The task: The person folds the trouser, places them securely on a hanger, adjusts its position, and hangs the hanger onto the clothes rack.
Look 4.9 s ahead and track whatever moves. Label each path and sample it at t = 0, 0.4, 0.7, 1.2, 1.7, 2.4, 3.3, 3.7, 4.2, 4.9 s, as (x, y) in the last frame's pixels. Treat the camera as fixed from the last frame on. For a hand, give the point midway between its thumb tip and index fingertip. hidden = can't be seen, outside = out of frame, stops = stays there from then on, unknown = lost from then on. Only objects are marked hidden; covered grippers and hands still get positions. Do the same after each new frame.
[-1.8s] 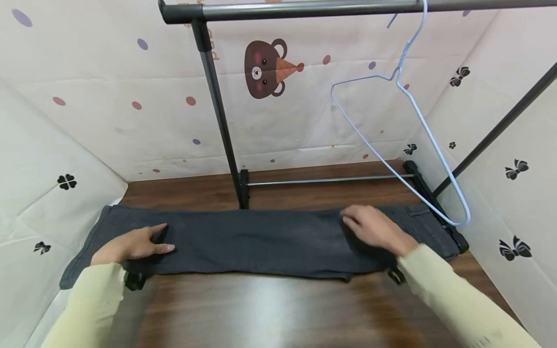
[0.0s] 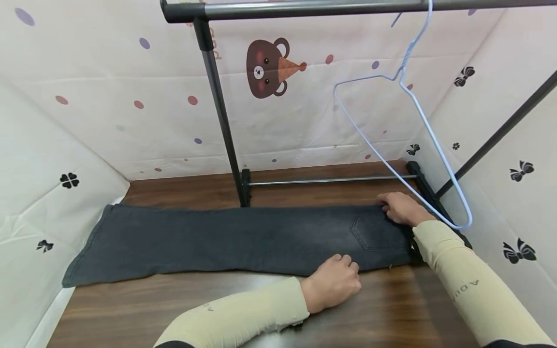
dark grey denim trousers: (270, 240) (270, 241) (281, 243) (273, 240) (274, 242) hidden (275, 244) stops
left hand: (356, 287) (355, 293) (263, 241) (140, 225) (108, 238) unknown
right hand: (385, 204) (383, 203) (345, 236) (336, 273) (343, 275) unknown

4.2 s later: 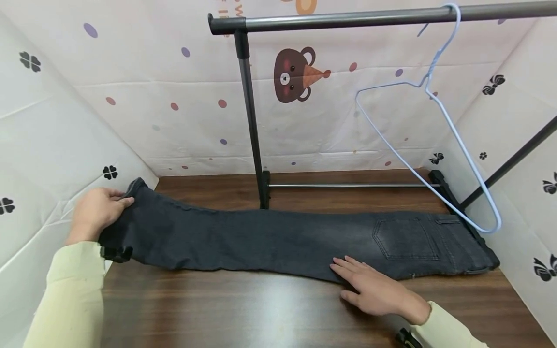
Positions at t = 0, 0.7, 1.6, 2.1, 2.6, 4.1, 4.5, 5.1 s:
left hand: (123, 197) (135, 203) (149, 198) (157, 193) (166, 191) (200, 188) (209, 188) (224, 184)

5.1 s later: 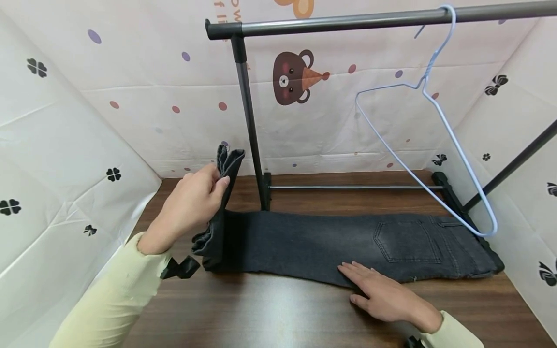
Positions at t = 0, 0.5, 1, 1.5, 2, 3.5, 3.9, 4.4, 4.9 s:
dark grey denim trousers: (303, 246) (306, 247) (310, 247) (314, 247) (316, 247) (324, 262) (328, 265) (325, 251) (325, 245)
left hand: (222, 186) (236, 186) (251, 186) (264, 187) (270, 189) (306, 195) (316, 196) (320, 201) (259, 202)

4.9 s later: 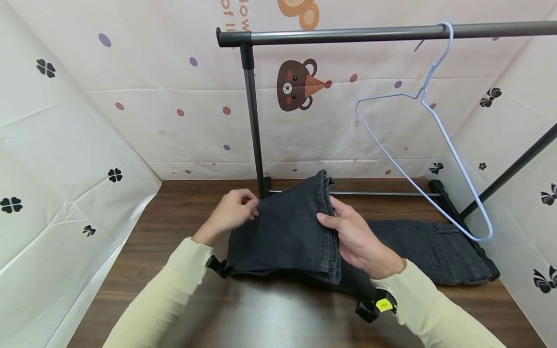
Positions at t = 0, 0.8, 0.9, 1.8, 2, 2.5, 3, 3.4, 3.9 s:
dark grey denim trousers: (326, 247) (333, 248) (333, 248) (337, 253) stops
left hand: (260, 204) (244, 213) (244, 213) (250, 216) (248, 216) (248, 223) (248, 221) (248, 221) (252, 217)
right hand: (316, 204) (335, 210) (337, 212) (349, 238) (350, 226) (351, 222) (350, 231) (358, 275) (354, 268)

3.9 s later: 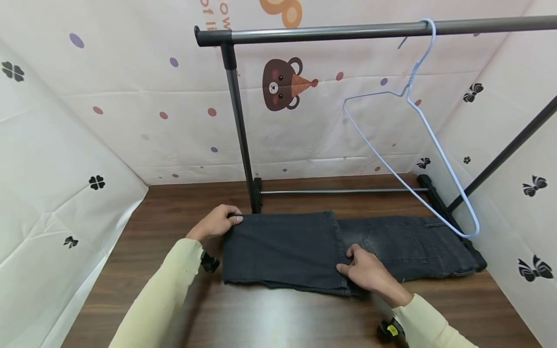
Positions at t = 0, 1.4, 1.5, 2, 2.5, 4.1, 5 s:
dark grey denim trousers: (332, 251) (331, 251) (330, 250) (331, 240) (329, 236) (317, 247) (331, 240)
left hand: (242, 219) (232, 225) (231, 223) (253, 263) (244, 259) unknown
right hand: (346, 267) (337, 278) (337, 279) (329, 256) (326, 239) (320, 258) (332, 268)

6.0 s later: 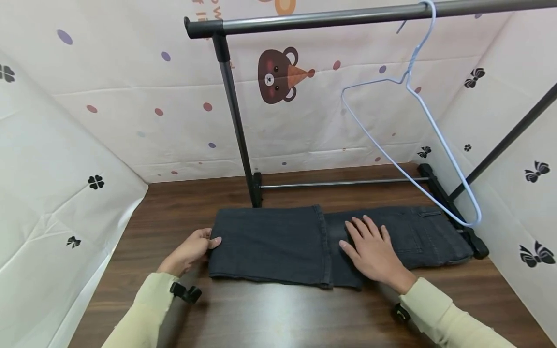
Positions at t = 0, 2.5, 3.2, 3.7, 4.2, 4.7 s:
dark grey denim trousers: (331, 246) (323, 246) (325, 246) (336, 242) (362, 236) (377, 232)
left hand: (223, 241) (209, 246) (205, 238) (212, 237) (235, 240) (251, 238)

